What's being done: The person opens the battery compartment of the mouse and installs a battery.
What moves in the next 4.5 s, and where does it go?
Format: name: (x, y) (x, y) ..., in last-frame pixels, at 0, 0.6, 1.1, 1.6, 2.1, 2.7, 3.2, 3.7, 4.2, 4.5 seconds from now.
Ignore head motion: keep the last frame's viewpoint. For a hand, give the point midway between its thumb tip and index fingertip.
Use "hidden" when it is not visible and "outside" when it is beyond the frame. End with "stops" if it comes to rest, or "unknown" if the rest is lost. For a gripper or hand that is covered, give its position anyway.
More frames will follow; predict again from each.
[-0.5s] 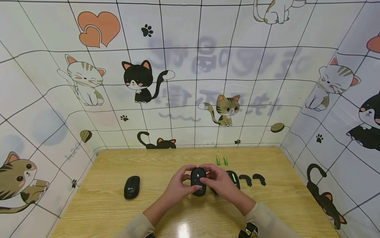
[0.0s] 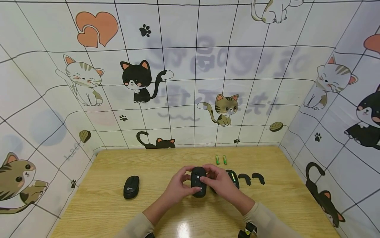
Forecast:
curved black battery cover: (199, 170) (199, 169) (202, 165) (214, 162) (239, 163) (265, 168) (271, 171) (272, 174) stops
right hand: (202, 175) (201, 171) (206, 168) (218, 164) (243, 165) (268, 169) (275, 171) (275, 174) stops

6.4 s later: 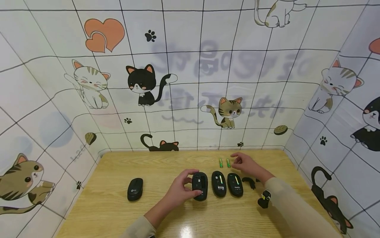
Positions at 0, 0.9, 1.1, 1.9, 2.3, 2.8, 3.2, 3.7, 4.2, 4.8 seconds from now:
green battery: (229, 163) (229, 162) (230, 161) (228, 156) (220, 161) (209, 171) (207, 174) (205, 179) stops
right hand: (233, 161) (231, 164) (231, 163) (229, 156) (221, 161) (211, 169) (208, 172) (206, 176) (205, 178) (204, 179)

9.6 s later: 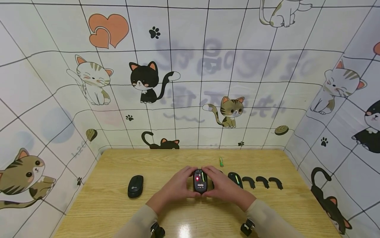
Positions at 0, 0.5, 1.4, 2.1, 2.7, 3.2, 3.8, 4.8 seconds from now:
left hand: (202, 182) (200, 183) (199, 184) (199, 183) (195, 181) (177, 177) (151, 174) (138, 184)
right hand: (204, 182) (201, 183) (202, 185) (203, 184) (200, 183) (184, 179) (164, 178) (148, 181)

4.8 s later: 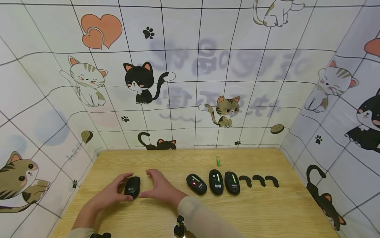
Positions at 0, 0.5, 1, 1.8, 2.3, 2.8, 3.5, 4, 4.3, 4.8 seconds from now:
black wireless mouse with white logo: (132, 188) (132, 188) (133, 188) (134, 186) (143, 179) (159, 178) (183, 178) (193, 179) (195, 179) (195, 182)
left hand: (135, 185) (135, 187) (135, 188) (136, 186) (146, 179) (162, 178) (185, 178) (195, 180) (197, 180) (198, 182)
right hand: (144, 182) (139, 186) (136, 189) (136, 188) (147, 180) (163, 178) (187, 178) (197, 178) (199, 179) (198, 184)

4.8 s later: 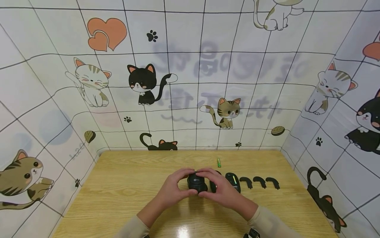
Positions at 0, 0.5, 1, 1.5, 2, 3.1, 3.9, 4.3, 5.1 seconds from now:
black wireless mouse with white logo: (196, 181) (198, 182) (197, 181) (198, 181) (197, 185) (197, 188) (198, 190) (198, 190) (200, 194)
rounded black battery cover: hidden hidden hidden hidden (197, 180) (197, 179) (198, 181) (199, 179) (204, 172)
right hand: (199, 184) (201, 182) (201, 180) (201, 181) (199, 182) (201, 181) (201, 182) (201, 181) (207, 174)

